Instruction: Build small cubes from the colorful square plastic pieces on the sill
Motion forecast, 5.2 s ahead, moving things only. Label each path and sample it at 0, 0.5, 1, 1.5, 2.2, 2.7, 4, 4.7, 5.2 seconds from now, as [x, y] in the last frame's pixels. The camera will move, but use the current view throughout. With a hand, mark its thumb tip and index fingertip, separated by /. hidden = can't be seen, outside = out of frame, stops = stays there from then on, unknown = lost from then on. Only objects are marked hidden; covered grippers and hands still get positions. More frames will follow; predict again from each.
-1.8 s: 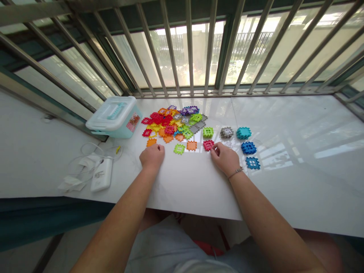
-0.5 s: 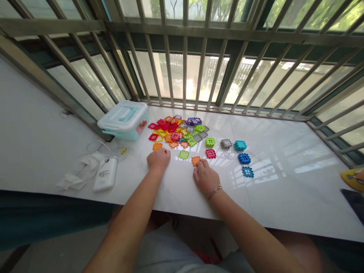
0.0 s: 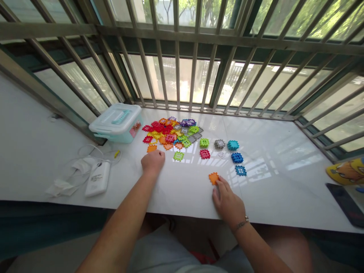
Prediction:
orange square plastic tile: [214, 178] [221, 164] [222, 164] [222, 164] [222, 164] [222, 164] [222, 164] [222, 164] hidden
orange square plastic tile: [168, 146] [168, 146] [168, 146] [168, 146] [166, 149] [175, 183] [211, 184] [213, 182] [222, 164]
orange square plastic tile: [152, 149] [152, 149] [152, 149] [152, 149] [157, 166] [161, 181] [199, 182] stops
left hand: [159, 152]/[159, 156] [159, 153]/[159, 156] [159, 153]/[159, 156] [160, 152]/[160, 156] [163, 153]/[163, 151] [173, 191]/[173, 186] [150, 155]/[149, 159] stops
right hand: [216, 190]/[216, 181] [218, 176]/[223, 165] [218, 200]/[220, 207] [217, 200]/[219, 206] [218, 200]/[219, 207] [217, 200]/[219, 206] [213, 196]/[218, 191] [213, 187]/[218, 187] [220, 167]/[225, 168]

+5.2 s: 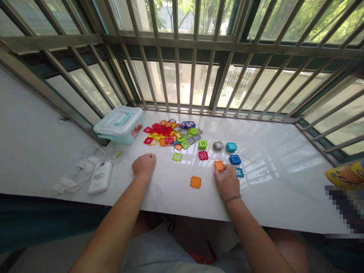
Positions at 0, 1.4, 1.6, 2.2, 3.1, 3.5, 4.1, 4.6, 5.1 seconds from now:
orange square plastic tile: [196, 182] [195, 181] [196, 181] [197, 181] [199, 177] [199, 176] [199, 176] stops
right hand: [217, 169]/[223, 169] [199, 190]/[199, 187] [199, 188]/[198, 187] [199, 186]/[202, 178] [200, 183]/[202, 176] [201, 183]/[202, 177] [203, 182]/[203, 176] stops

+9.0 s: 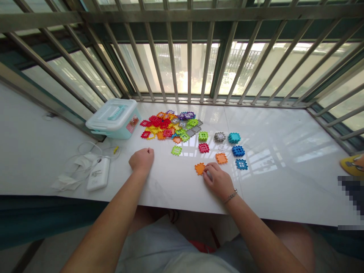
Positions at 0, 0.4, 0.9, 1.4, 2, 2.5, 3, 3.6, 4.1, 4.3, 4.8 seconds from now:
orange square plastic tile: [200, 168] [200, 169] [200, 168] [200, 169] [200, 169] [201, 167] [204, 163] [207, 160] [204, 165] stops
right hand: [205, 173]/[205, 172] [205, 173]/[205, 172] [205, 173]/[205, 172] [206, 174]/[204, 172] [200, 179]/[200, 180] [199, 178]/[197, 176] [203, 174]/[200, 171] [205, 170]/[205, 163] [202, 170]/[206, 164] [204, 170]/[207, 164] [205, 169]/[209, 164]

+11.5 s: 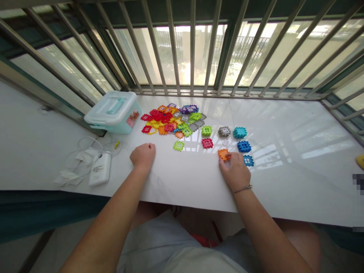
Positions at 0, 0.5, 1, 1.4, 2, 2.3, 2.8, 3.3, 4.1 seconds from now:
left hand: [149, 145]/[149, 150] [150, 145]/[149, 150] [149, 145]/[149, 150] [149, 145]/[149, 150] [149, 145]/[149, 150] [149, 145]/[149, 150] [150, 145]/[149, 150] [149, 145]/[149, 150] [157, 168]/[155, 176]
right hand: [222, 159]/[227, 156] [222, 159]/[227, 156] [222, 159]/[227, 157] [222, 159]/[227, 156] [222, 160]/[227, 156] [222, 160]/[227, 157] [231, 160]/[241, 154] [254, 187]/[263, 178] [250, 189]/[251, 196]

